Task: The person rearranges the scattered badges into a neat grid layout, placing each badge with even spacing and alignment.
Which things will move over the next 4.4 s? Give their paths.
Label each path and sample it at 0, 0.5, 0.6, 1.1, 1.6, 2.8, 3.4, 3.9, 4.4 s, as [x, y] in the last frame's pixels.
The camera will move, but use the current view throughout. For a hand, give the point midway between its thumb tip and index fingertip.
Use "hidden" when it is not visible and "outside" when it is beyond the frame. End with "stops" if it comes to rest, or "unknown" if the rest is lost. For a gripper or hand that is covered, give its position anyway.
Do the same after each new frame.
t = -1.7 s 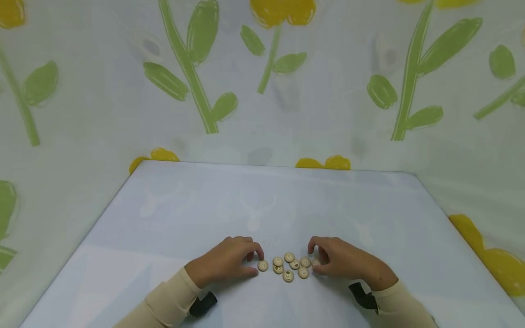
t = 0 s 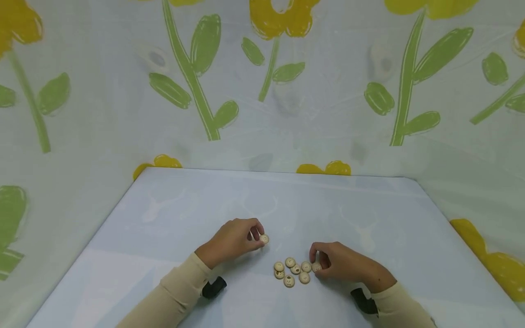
round wooden badge: [264, 239] [254, 233] stops
left hand: [260, 243] [251, 235] [251, 236] [251, 235] [250, 237] [257, 237] [274, 257] [278, 265] [278, 268]

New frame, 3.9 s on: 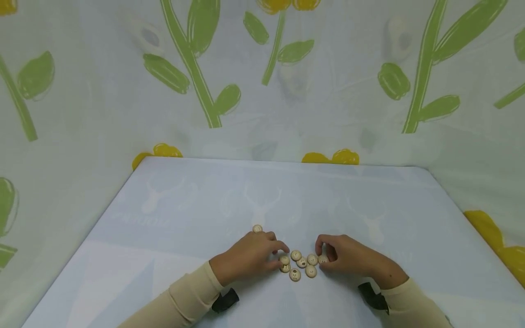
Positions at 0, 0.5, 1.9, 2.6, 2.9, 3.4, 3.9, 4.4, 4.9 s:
round wooden badge: [285, 260] [284, 261] [282, 262] [280, 250] [273, 237] [266, 233] [271, 230] stops
left hand: [284, 261] [284, 264] [281, 265] [278, 251] [272, 239] [266, 234] [271, 232] stops

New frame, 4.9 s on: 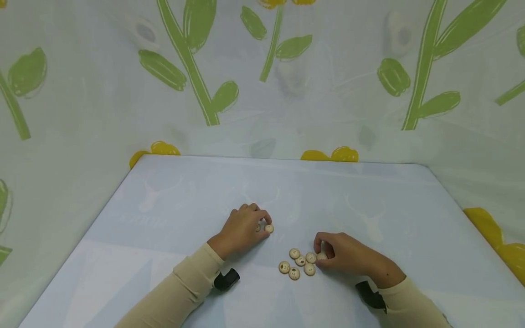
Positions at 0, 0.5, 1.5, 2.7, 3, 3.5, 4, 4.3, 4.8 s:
round wooden badge with dark mark: [284, 267] [284, 267] [284, 267] [284, 267] [284, 268] [285, 268] [286, 268] [286, 267] [281, 247]
left hand: [269, 230] [270, 229] [289, 258] [284, 279] [284, 273] [284, 271] [285, 272] [285, 269] [281, 251]

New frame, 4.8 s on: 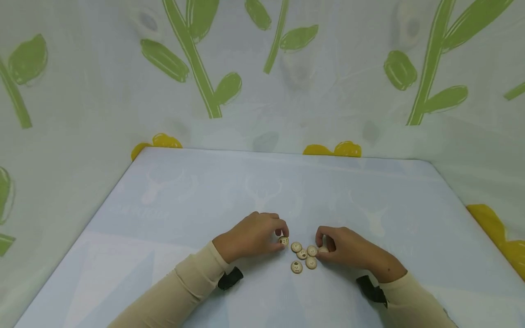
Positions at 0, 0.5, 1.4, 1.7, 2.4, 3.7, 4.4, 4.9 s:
round wooden badge with dark mark: [283, 241] [262, 222] [244, 218] stops
left hand: [283, 246] [263, 226] [243, 220] [242, 220] [243, 220] [286, 245] [293, 250] [294, 255]

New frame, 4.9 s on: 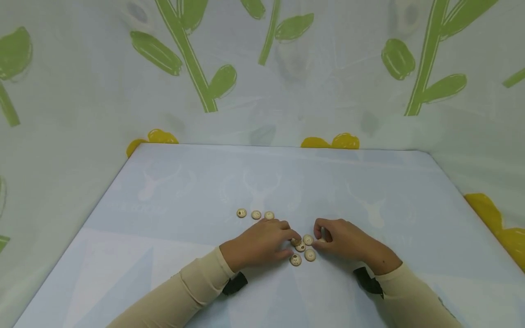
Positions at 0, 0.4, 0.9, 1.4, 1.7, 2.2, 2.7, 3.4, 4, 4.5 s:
round wooden badge: [294, 241] [294, 241] [294, 243] [295, 245] [295, 245] [295, 245] [294, 246] [288, 242] [258, 227] [248, 229]
left hand: [293, 249] [294, 249] [294, 250] [292, 248] [292, 248] [293, 248] [293, 248] [287, 245] [256, 230] [246, 232]

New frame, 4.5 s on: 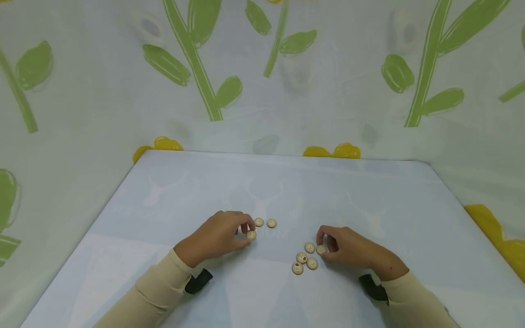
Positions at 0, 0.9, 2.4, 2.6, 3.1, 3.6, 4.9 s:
round wooden badge: [251, 235] [239, 233] stops
left hand: [250, 238] [236, 235] stops

